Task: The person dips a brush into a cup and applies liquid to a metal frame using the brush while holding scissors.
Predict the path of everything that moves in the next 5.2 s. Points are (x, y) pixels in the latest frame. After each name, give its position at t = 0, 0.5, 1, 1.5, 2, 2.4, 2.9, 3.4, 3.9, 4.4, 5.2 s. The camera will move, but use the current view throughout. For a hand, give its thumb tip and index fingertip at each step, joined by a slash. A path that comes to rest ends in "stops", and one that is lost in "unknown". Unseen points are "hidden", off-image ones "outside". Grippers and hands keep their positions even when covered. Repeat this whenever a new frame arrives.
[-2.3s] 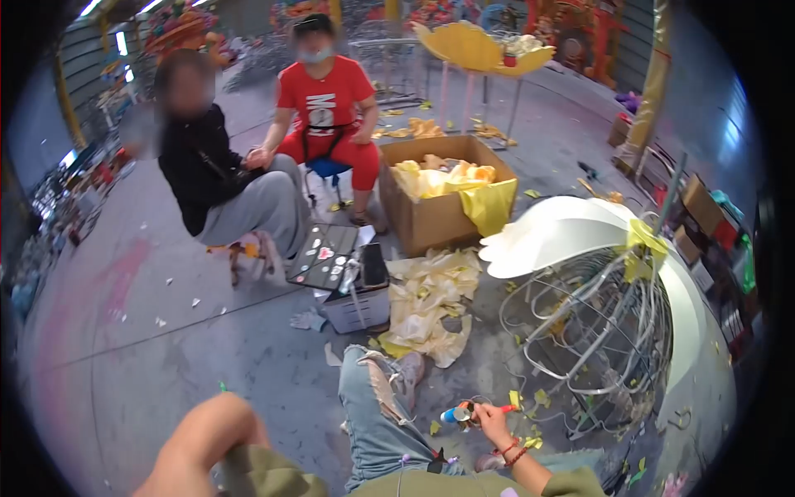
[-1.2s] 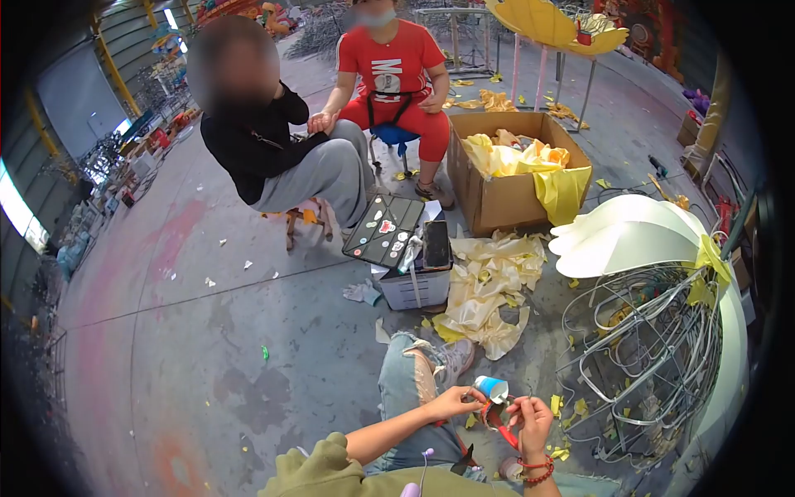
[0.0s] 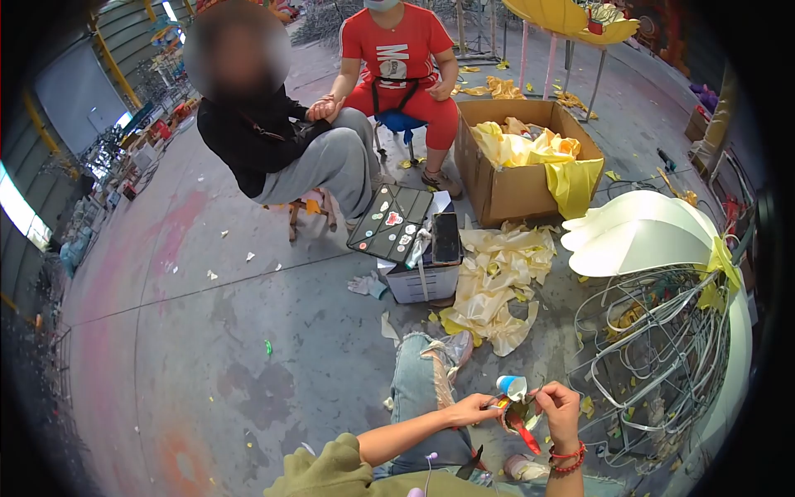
red glue cup with wire handle and small blue cup attached: (518, 413) (519, 419) (520, 427) (522, 396) (496, 332) (493, 325) (495, 325) (497, 325) (500, 328) (499, 325) (511, 349)
red-handled brush: (525, 436) (523, 442) (521, 450) (528, 415) (513, 349) (507, 341) (507, 339) (510, 338) (513, 341) (512, 338) (531, 363)
red-handled scissors: hidden hidden hidden (472, 417) (453, 375) (453, 371) (456, 370) (459, 371) (460, 372) (460, 370) (465, 395)
left hand: (501, 412)/(490, 415) (503, 416)/(488, 417) (502, 419)/(488, 419) (499, 398)/(485, 406) (469, 344)/(461, 357) (467, 336)/(460, 347) (470, 336)/(464, 346) (472, 337)/(464, 348) (474, 338)/(465, 351) (473, 337)/(465, 350) (486, 360)/(478, 375)
right hand: (541, 392)/(536, 395) (537, 403)/(533, 402) (537, 406)/(535, 409) (561, 406)/(561, 414) (509, 432)/(516, 432) (520, 440)/(527, 439) (570, 458)/(573, 459) outside outside outside (586, 478)/(601, 469)

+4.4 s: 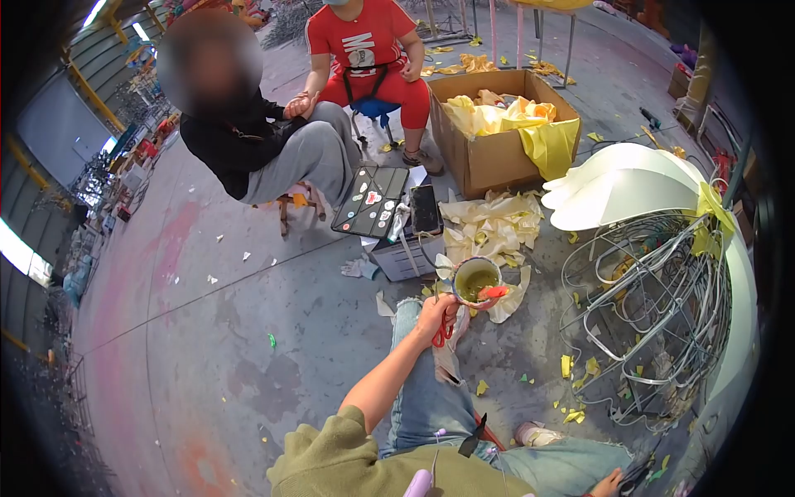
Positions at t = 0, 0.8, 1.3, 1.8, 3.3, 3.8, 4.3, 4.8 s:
red glue cup with wire handle and small blue cup attached: (477, 282) (492, 304) (505, 392) (503, 399) hidden (513, 422) (515, 426) (518, 433)
red-handled brush: (492, 293) (514, 317) (514, 393) (508, 416) hidden hidden hidden hidden
red-handled scissors: (443, 331) (451, 355) hidden hidden hidden (517, 437) (518, 440) (521, 445)
left hand: (452, 296)/(446, 310) (467, 318)/(461, 334) (489, 392)/(487, 399) (481, 390)/(484, 387) unknown
right hand: (614, 469)/(619, 470) (593, 438)/(608, 428) (518, 396)/(526, 376) (529, 407)/(527, 398) unknown

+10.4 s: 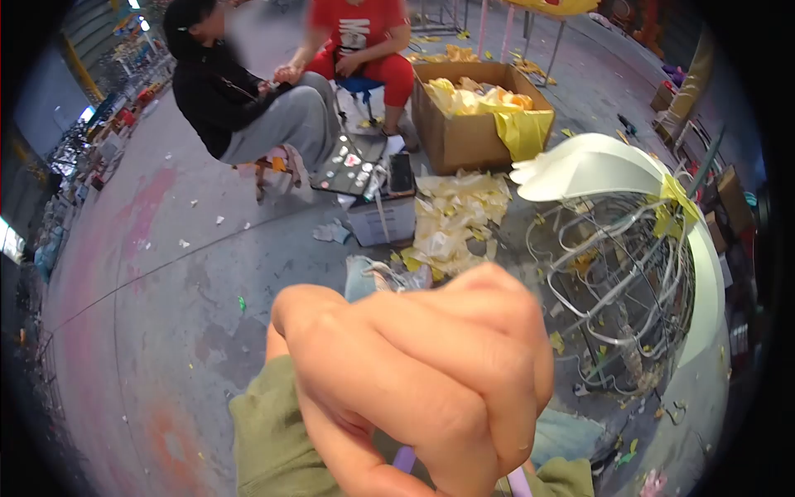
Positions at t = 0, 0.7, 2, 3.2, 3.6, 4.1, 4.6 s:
red glue cup with wire handle and small blue cup attached: hidden (497, 362) (485, 370) (495, 342) (493, 341) (502, 310) (515, 315)
red-handled brush: hidden (507, 377) hidden (513, 353) (516, 348) (531, 301) (543, 317)
red-handled scissors: hidden (509, 382) (483, 389) (509, 371) (507, 372) (487, 367) (481, 355)
left hand: outside/(455, 495) (466, 323)/(471, 317) (202, 317)/(108, 244) (470, 353)/(470, 340) (477, 354)/(475, 345) (476, 328)/(482, 335) (490, 326)/(488, 337)
right hand: (470, 376)/(477, 377) (509, 363)/(501, 365) (480, 373)/(477, 380) (502, 351)/(486, 351) (499, 352)/(494, 343) (474, 369)/(487, 367) (537, 353)/(553, 329)

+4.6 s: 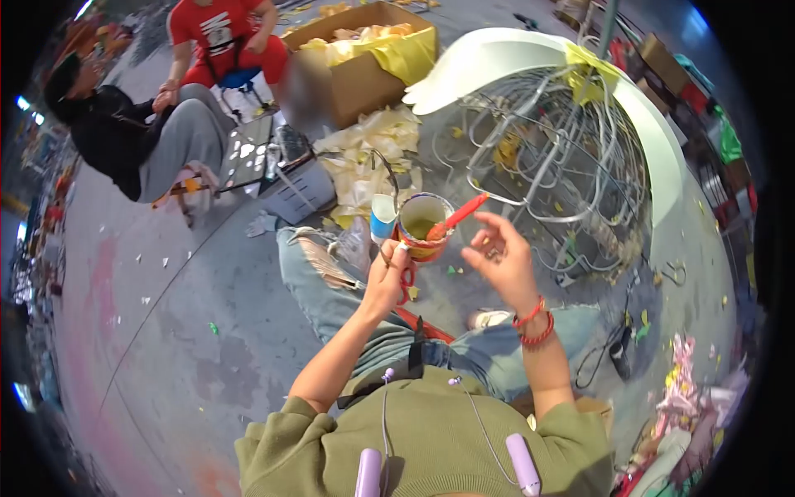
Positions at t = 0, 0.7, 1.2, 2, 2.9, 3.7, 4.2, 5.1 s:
red glue cup with wire handle and small blue cup attached: (425, 227) (429, 224) (435, 225) (390, 220) (376, 196) (379, 199) stops
red-handled brush: (457, 217) (472, 211) (460, 223) (527, 256) (454, 182) (466, 206) (446, 215) (478, 228)
red-handled scissors: (406, 281) hidden hidden (371, 270) (357, 238) stops
left hand: (401, 248)/(407, 260) (405, 246)/(404, 258) (412, 249)/(411, 259) (366, 236)/(366, 251) (349, 209)/(346, 223) (353, 210)/(350, 223) stops
right hand: (460, 257)/(468, 226) (462, 220)/(462, 213) (460, 227)/(455, 221) (533, 258)/(529, 249) (451, 182)/(454, 178) (464, 207)/(466, 201) (443, 217)/(444, 211) (473, 233)/(477, 227)

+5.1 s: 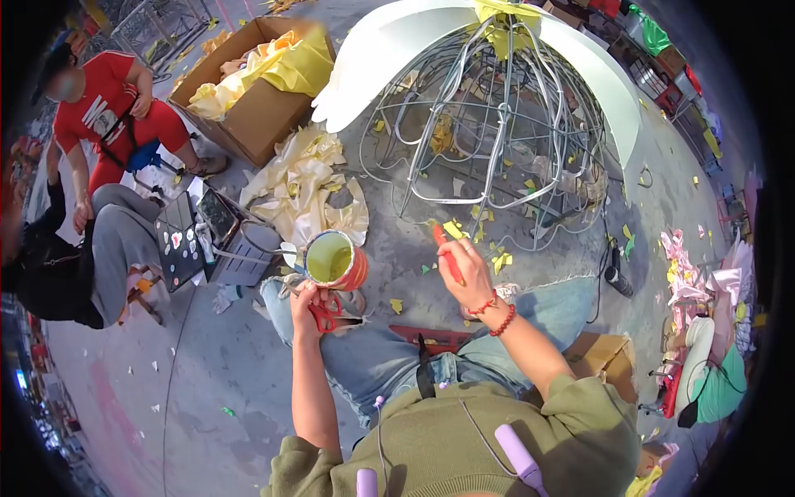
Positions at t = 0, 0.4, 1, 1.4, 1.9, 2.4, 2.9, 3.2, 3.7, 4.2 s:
red-handled brush: (447, 252) (428, 250) (425, 257) (392, 264) (385, 233) (411, 255) (436, 246) (450, 242) (456, 248) (458, 262)
right hand: (444, 259)/(445, 253) (425, 254)/(425, 242) (426, 263)/(425, 257) (388, 263)/(385, 261) (381, 254)/(381, 239) (407, 272)/(407, 258) (433, 252)/(436, 246) (445, 251)/(447, 239) (456, 253)/(456, 254) (454, 267)/(453, 261)

